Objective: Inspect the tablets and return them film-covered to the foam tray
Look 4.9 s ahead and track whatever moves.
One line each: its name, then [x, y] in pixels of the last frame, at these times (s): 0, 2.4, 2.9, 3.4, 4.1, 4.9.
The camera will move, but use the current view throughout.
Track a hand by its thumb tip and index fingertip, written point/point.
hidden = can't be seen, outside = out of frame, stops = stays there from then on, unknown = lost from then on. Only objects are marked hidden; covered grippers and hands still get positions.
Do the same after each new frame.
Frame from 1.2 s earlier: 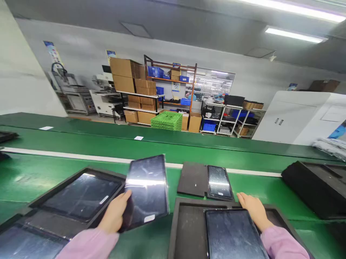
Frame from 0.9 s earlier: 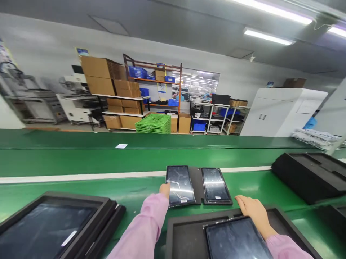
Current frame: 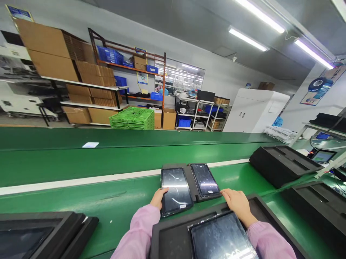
black tablet with film and white label: [223, 240] [223, 240] [223, 240] [223, 240] outside outside

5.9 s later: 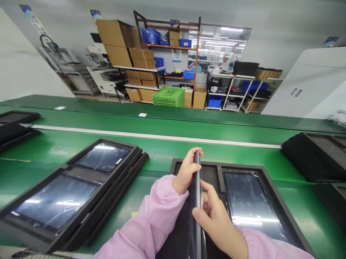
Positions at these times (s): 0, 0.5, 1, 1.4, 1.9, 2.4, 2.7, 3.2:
black tablet with film and white label: [197, 209] [200, 219] [207, 206] [224, 203] [226, 204] [226, 206] [221, 214] [224, 215]
left hand: [198, 168]/[201, 150] [201, 167]/[201, 148] [203, 222]/[207, 191] [217, 152]/[223, 145] [217, 162]/[218, 148] [221, 172]/[221, 154] [217, 166]/[215, 155] [221, 174]/[221, 165]
right hand: [194, 208]/[196, 185] [201, 213]/[199, 187] [221, 216]/[217, 191] [224, 153]/[218, 144] [227, 160]/[222, 149] [228, 179]/[225, 161] [222, 172]/[217, 160] [230, 190]/[218, 193]

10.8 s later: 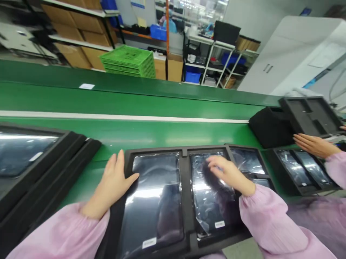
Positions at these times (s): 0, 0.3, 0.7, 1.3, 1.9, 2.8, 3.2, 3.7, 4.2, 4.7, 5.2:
black tablet with film and white label: [154, 201] [154, 201] [154, 201] [154, 201] [154, 201] [154, 201] [160, 194] [167, 185] [174, 176] [165, 237] [158, 232]
black tablet with film and white label: [214, 194] [214, 194] [214, 194] [214, 194] [214, 194] hidden hidden hidden [164, 179] [147, 258] [150, 233]
clear protective film with white label: [214, 196] [214, 196] [224, 215] [212, 191] [213, 156] hidden hidden hidden hidden hidden hidden
left hand: [143, 169]/[128, 149] [195, 201]/[203, 189] [197, 203]/[198, 200] [191, 180]/[200, 165] [191, 179]/[196, 169] [183, 244]/[192, 217] unknown
right hand: [213, 170]/[208, 171] [221, 153]/[219, 154] [262, 219]/[253, 223] [234, 201]/[228, 202] [229, 163]/[228, 167] unknown

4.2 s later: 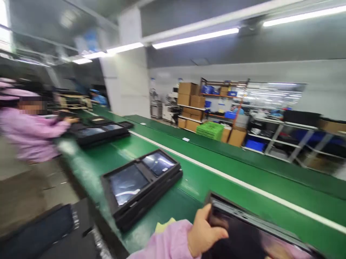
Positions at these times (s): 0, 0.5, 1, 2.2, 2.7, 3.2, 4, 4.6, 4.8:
black tablet with film and white label: [254, 237] outside outside [229, 240] [228, 242] [229, 244] outside outside outside
black tablet with film and white label: [259, 224] outside outside [236, 238] [236, 240] [236, 242] outside outside outside
left hand: [229, 235]/[221, 214] outside/[241, 258] outside/[228, 249] [233, 197]/[234, 192] [233, 197]/[234, 192] [234, 201]/[235, 191] [233, 216]/[230, 196] [243, 249]/[241, 220] [245, 251]/[244, 221]
right hand: [259, 222]/[260, 203] outside outside/[257, 258] [237, 200]/[236, 195] [237, 199]/[237, 195] [237, 200]/[235, 193] [238, 221]/[242, 201] outside/[259, 242] outside/[262, 244]

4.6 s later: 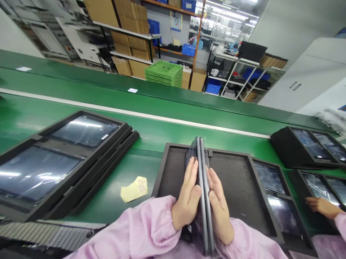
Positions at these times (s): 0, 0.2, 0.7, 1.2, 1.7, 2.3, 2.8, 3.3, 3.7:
black tablet with film and white label: [199, 196] [202, 194] [202, 187] [208, 185] [204, 183] [204, 172] [205, 181] [201, 186] [201, 191]
black tablet with film and white label: [206, 196] [209, 194] [209, 188] [215, 184] [211, 184] [210, 173] [211, 182] [207, 186] [206, 192]
left hand: [197, 186]/[196, 164] [199, 186]/[198, 164] [199, 187]/[199, 165] [199, 175]/[205, 151] [202, 137]/[209, 137] [193, 159]/[193, 141] [200, 157]/[198, 143] [195, 152]/[194, 142] [194, 148]/[194, 141]
right hand: [212, 190]/[210, 172] [215, 190]/[213, 173] [216, 193]/[214, 174] [229, 168]/[220, 146] [215, 137]/[209, 126] [212, 164]/[214, 144] [211, 157]/[208, 143] [205, 154]/[200, 143] [205, 149]/[199, 142]

